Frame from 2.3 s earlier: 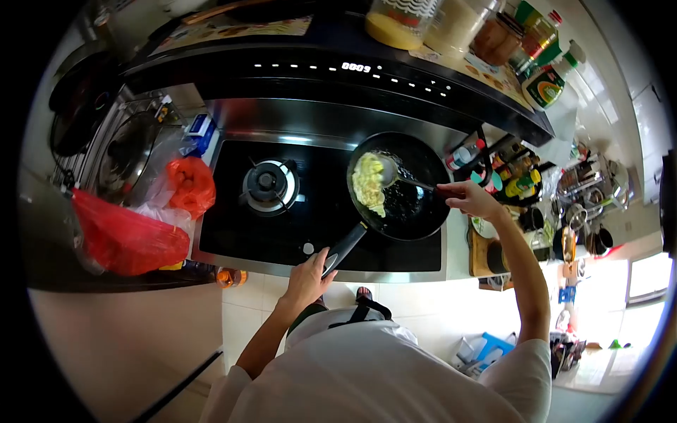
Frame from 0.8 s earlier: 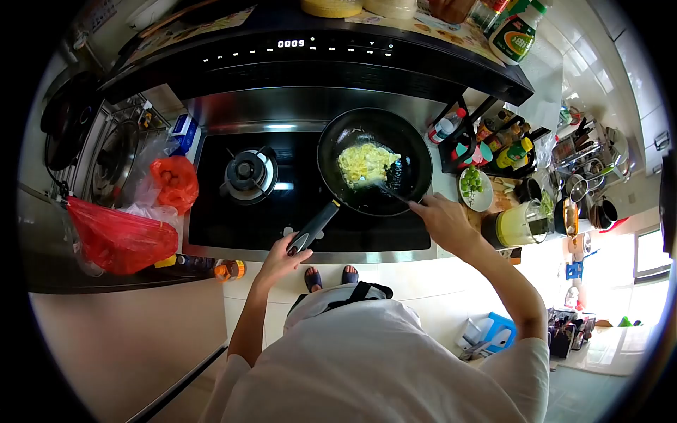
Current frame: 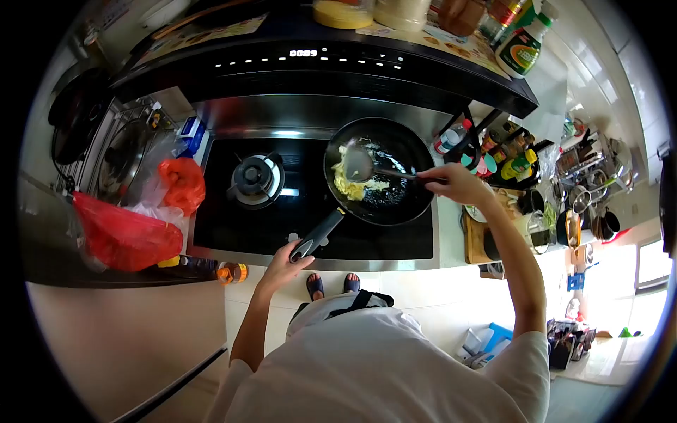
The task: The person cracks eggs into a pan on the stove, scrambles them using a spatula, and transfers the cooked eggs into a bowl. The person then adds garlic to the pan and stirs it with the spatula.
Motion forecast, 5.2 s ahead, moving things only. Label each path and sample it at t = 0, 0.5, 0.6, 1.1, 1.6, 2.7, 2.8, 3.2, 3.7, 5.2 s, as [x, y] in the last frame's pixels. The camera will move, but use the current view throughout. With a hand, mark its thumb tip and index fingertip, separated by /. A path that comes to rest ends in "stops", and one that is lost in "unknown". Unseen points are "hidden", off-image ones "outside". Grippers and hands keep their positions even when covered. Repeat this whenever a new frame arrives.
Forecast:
metal spatula with dark red handle: [385, 172] [418, 211] [407, 216] [418, 184] [399, 148] [436, 209] [439, 213] [434, 210] [418, 177] [392, 188]
scrambled eggs: [354, 180] [381, 171] [382, 172] [382, 168] [373, 163] [401, 198] [400, 198] [386, 191] [378, 177] [365, 172]
right hand: [427, 186]/[418, 176] [459, 223]/[445, 214] [448, 234]/[432, 222] [453, 205]/[446, 199] [424, 161]/[421, 159] [482, 228]/[464, 217] [485, 231]/[466, 221] [474, 228]/[458, 218] [457, 209]/[444, 195] [425, 226]/[414, 209]

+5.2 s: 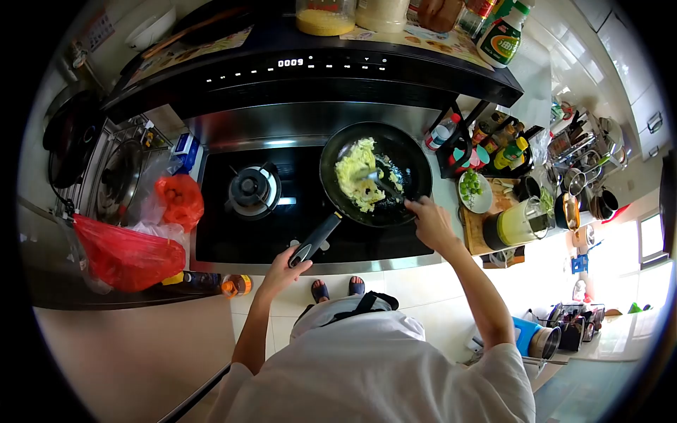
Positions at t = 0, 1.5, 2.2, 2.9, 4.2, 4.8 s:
metal spatula with dark red handle: [387, 187] [405, 204] [413, 205] [419, 176] [413, 201] [420, 219]
scrambled eggs: [359, 173] [370, 200] [384, 199] [366, 162] [379, 183] [379, 183]
left hand: [311, 263]/[307, 251] [309, 264]/[308, 249] [303, 258]/[307, 252] [301, 257]/[300, 249] [329, 250]/[331, 240] [348, 261]/[348, 248]
right hand: [423, 221]/[410, 206] [422, 226]/[420, 217] [458, 224]/[439, 214] [446, 184]/[442, 188] [436, 238]/[431, 217] [498, 314]/[506, 296]

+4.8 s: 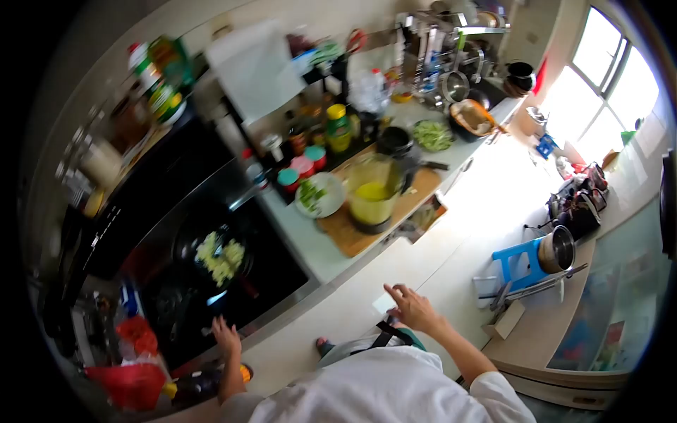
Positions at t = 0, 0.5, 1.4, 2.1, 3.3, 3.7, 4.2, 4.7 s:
left hand: [235, 327]/[227, 317] [491, 230]/[496, 206] [515, 144]/[515, 137] [533, 147]/[531, 142] [510, 258]/[504, 250] [497, 275]/[489, 270] [460, 261]/[453, 253] [435, 264]/[431, 254]
right hand: [390, 312]/[388, 287] [474, 234]/[474, 234] [605, 85]/[604, 75] [609, 92]/[610, 88] [640, 158]/[647, 148] [631, 181]/[642, 170] [617, 151]/[630, 139] [617, 151]/[634, 137]

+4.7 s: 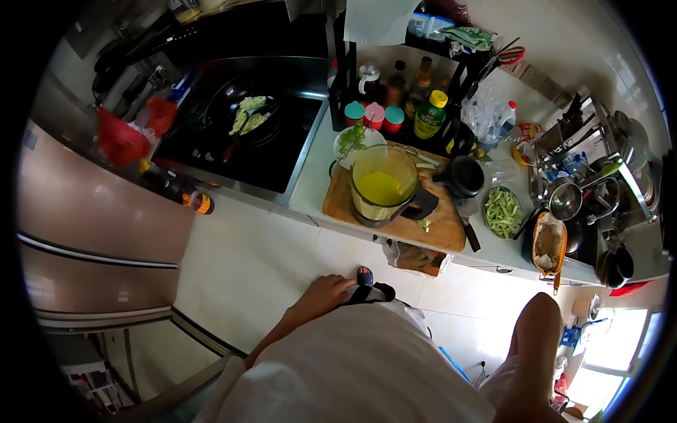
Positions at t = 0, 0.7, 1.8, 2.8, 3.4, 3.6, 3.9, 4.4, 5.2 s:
wood-grain cabinet door: [410, 257] [410, 257] [411, 252] [440, 290] [450, 295] stops
orange hanging bin with plastic liner: [416, 258] [416, 258] [415, 258] [463, 303] [472, 299] stops
left hand: [345, 294]/[352, 283] [310, 296]/[319, 287] [381, 249]/[380, 240] [401, 329]/[413, 323] [382, 275]/[387, 272] [386, 267]/[390, 265] [391, 256]/[392, 254] [397, 240]/[395, 237] [396, 224]/[395, 218]

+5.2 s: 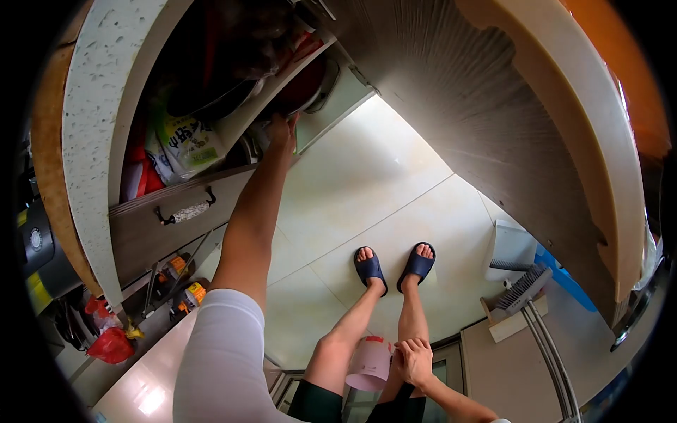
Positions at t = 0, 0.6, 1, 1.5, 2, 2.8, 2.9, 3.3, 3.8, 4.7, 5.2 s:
wood-grain cabinet door: [481, 127] [481, 127] [481, 127] [481, 127] [481, 127] [405, 153] [382, 164] [157, 248] hidden hidden hidden
orange hanging bin with plastic liner: [608, 116] [608, 116] [608, 116] [608, 116] [608, 116] [577, 106] [553, 134] [129, 280] hidden hidden [165, 206]
left hand: [277, 109]/[273, 104] [287, 117]/[291, 111] [303, 127]/[307, 121] [313, 157]/[316, 153] [335, 396]/[334, 376] [295, 412]/[296, 391] [277, 408]/[280, 388] [173, 384]/[170, 366] [64, 337]/[68, 307] unknown
right hand: [398, 354]/[398, 346] [399, 353]/[398, 347] [398, 353]/[399, 347] [396, 357]/[397, 351] [411, 357]/[418, 342] [491, 374]/[552, 322] [432, 376]/[495, 335] [122, 375]/[92, 318] unknown

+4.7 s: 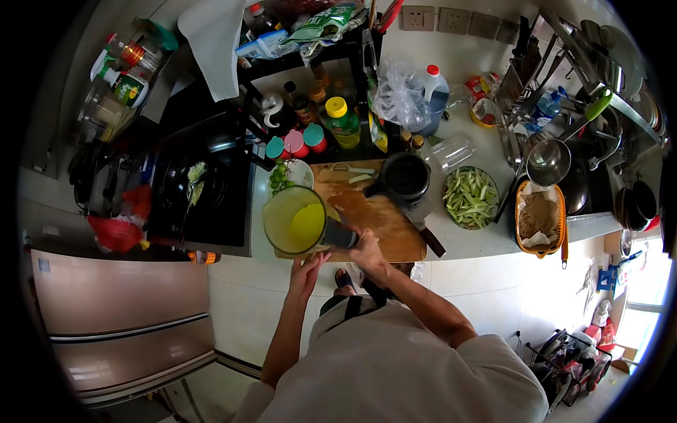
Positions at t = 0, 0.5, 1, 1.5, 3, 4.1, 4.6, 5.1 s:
blender jug with yellow liquid: [299, 221] [337, 176] stops
left hand: [318, 261]/[308, 242] [342, 225]/[330, 203] [316, 276]/[319, 266] [302, 308]/[304, 303] unknown
right hand: [335, 247]/[338, 232] [363, 201]/[366, 190] [398, 221]/[402, 212] [421, 230]/[412, 236] [654, 151]/[654, 145] [656, 168]/[657, 162] stops

